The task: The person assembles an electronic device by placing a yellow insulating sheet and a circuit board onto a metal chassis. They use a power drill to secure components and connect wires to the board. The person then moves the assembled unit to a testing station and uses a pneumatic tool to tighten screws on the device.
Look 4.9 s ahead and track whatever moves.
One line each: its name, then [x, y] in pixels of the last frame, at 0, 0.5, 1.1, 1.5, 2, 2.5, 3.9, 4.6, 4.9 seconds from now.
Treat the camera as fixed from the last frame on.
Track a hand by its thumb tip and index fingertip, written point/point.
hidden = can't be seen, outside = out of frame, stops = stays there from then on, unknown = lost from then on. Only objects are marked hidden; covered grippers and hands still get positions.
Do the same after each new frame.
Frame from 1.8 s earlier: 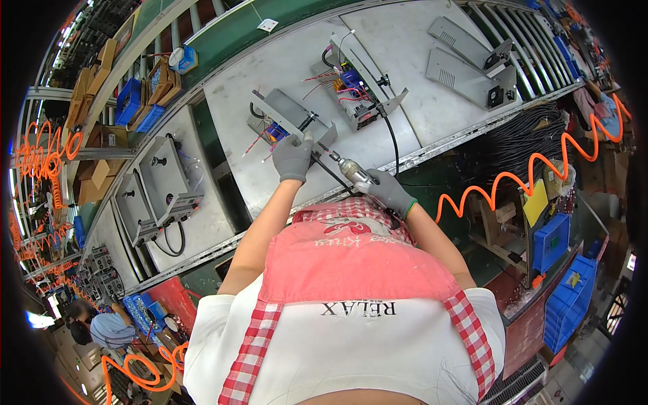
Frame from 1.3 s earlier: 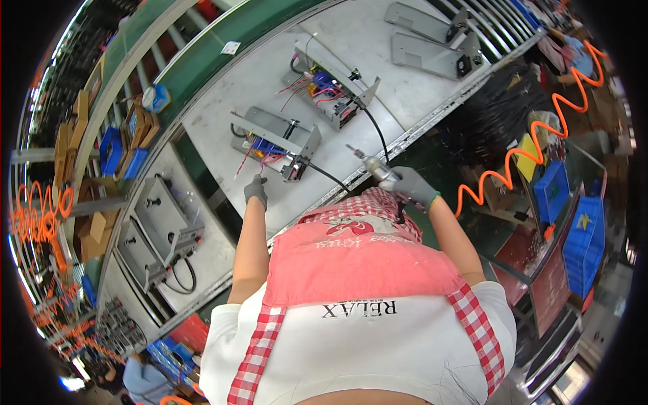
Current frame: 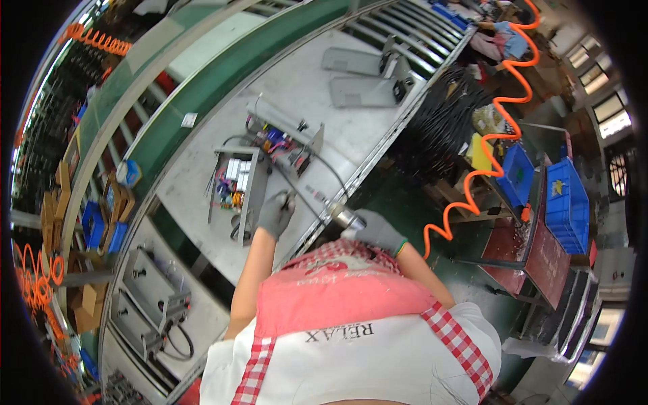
silver pneumatic screwdriver: [346, 218] [326, 224] [316, 228] [320, 230] [306, 226] [303, 237] [292, 237] [319, 224] [320, 220]
left hand: [283, 192]/[289, 190] [271, 195]/[278, 199] [267, 211]/[274, 207] [274, 216]/[281, 215] [262, 215]/[264, 214] [257, 259]/[261, 253] [254, 242]/[254, 242] [236, 238]/[250, 242] [228, 252]/[234, 253]
right hand: [346, 236]/[351, 225] [331, 245]/[338, 237] [324, 249]/[328, 238] [331, 246]/[328, 234] [318, 246]/[315, 230] [314, 252]/[316, 236] [301, 250]/[305, 237] [324, 237]/[328, 225] [326, 235]/[330, 224]

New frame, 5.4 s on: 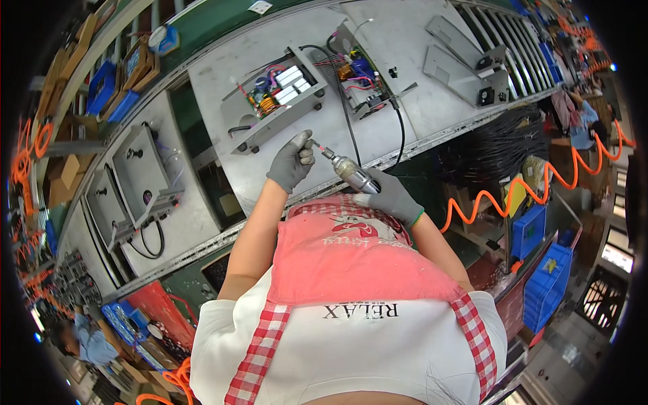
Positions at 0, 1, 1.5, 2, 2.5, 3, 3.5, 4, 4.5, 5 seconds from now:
silver pneumatic screwdriver: [353, 174] [352, 153] [341, 139] [337, 139] [336, 136] [361, 162] [332, 155] [386, 178] stops
grey metal chassis with circuit board and cord: [276, 99] [276, 99] [284, 97] [282, 97] [283, 94] [278, 93] [230, 82] [244, 86] stops
left hand: [300, 134]/[309, 134] [309, 114]/[317, 120] [301, 89]/[302, 102] [290, 71]/[284, 68] [289, 68]/[284, 64] [263, 116]/[242, 114] [292, 81]/[285, 76] [328, 77]/[334, 86] [326, 77]/[332, 89] [355, 109]/[358, 110]
right hand: [357, 201]/[359, 183] [356, 175]/[358, 161] [341, 158]/[347, 148] [336, 154]/[342, 147] [334, 151]/[338, 149] [353, 175]/[359, 166] [337, 164]/[339, 166] [383, 181]/[383, 186] stops

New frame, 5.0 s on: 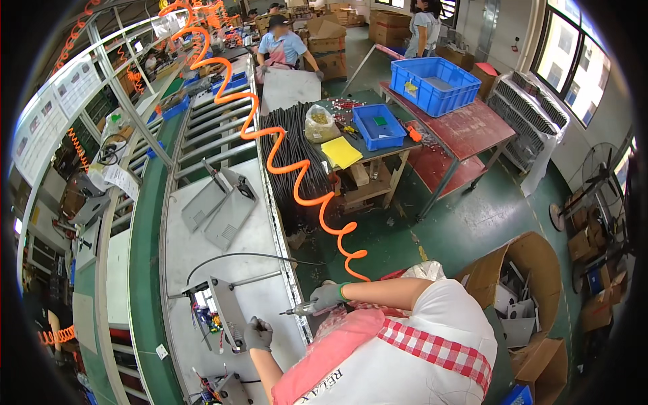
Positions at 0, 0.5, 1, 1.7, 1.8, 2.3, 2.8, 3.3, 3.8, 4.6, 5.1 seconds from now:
silver pneumatic screwdriver: [306, 308] [296, 322] [297, 325] [286, 328] [283, 326] [277, 328] [278, 327] [284, 330] [275, 333] [277, 336] [287, 328]
left hand: [252, 319]/[254, 316] [252, 330]/[262, 329] [257, 334]/[264, 331] [265, 360]/[265, 356] [259, 354]/[260, 349] [256, 346]/[257, 344] [260, 347]/[260, 346] [260, 346]/[260, 346] [257, 347]/[259, 350] [244, 347]/[249, 343] [250, 337]/[255, 334]
right hand: [314, 311]/[319, 308] [304, 325]/[314, 320] [300, 328]/[311, 323] [295, 334]/[296, 324] [292, 333]/[293, 323] [286, 334]/[287, 324] [288, 333]/[286, 323] [290, 336]/[286, 327] [284, 339]/[289, 331] [288, 345]/[290, 334] [299, 337]/[301, 328]

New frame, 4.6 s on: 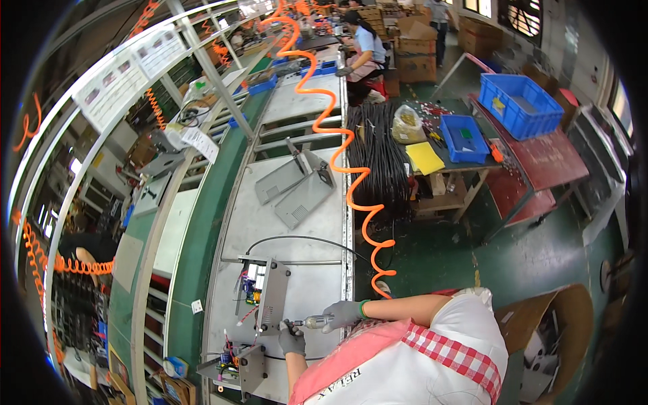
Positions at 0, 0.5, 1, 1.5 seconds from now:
silver pneumatic screwdriver: [317, 322] [329, 317] [334, 302] [321, 280]
left hand: [280, 324]/[286, 321] [289, 316]/[296, 314] [304, 301]/[310, 299] [253, 267]/[247, 271]
right hand: [325, 334]/[330, 323] [338, 329]/[343, 321] [343, 311]/[342, 304] [325, 290]/[326, 280]

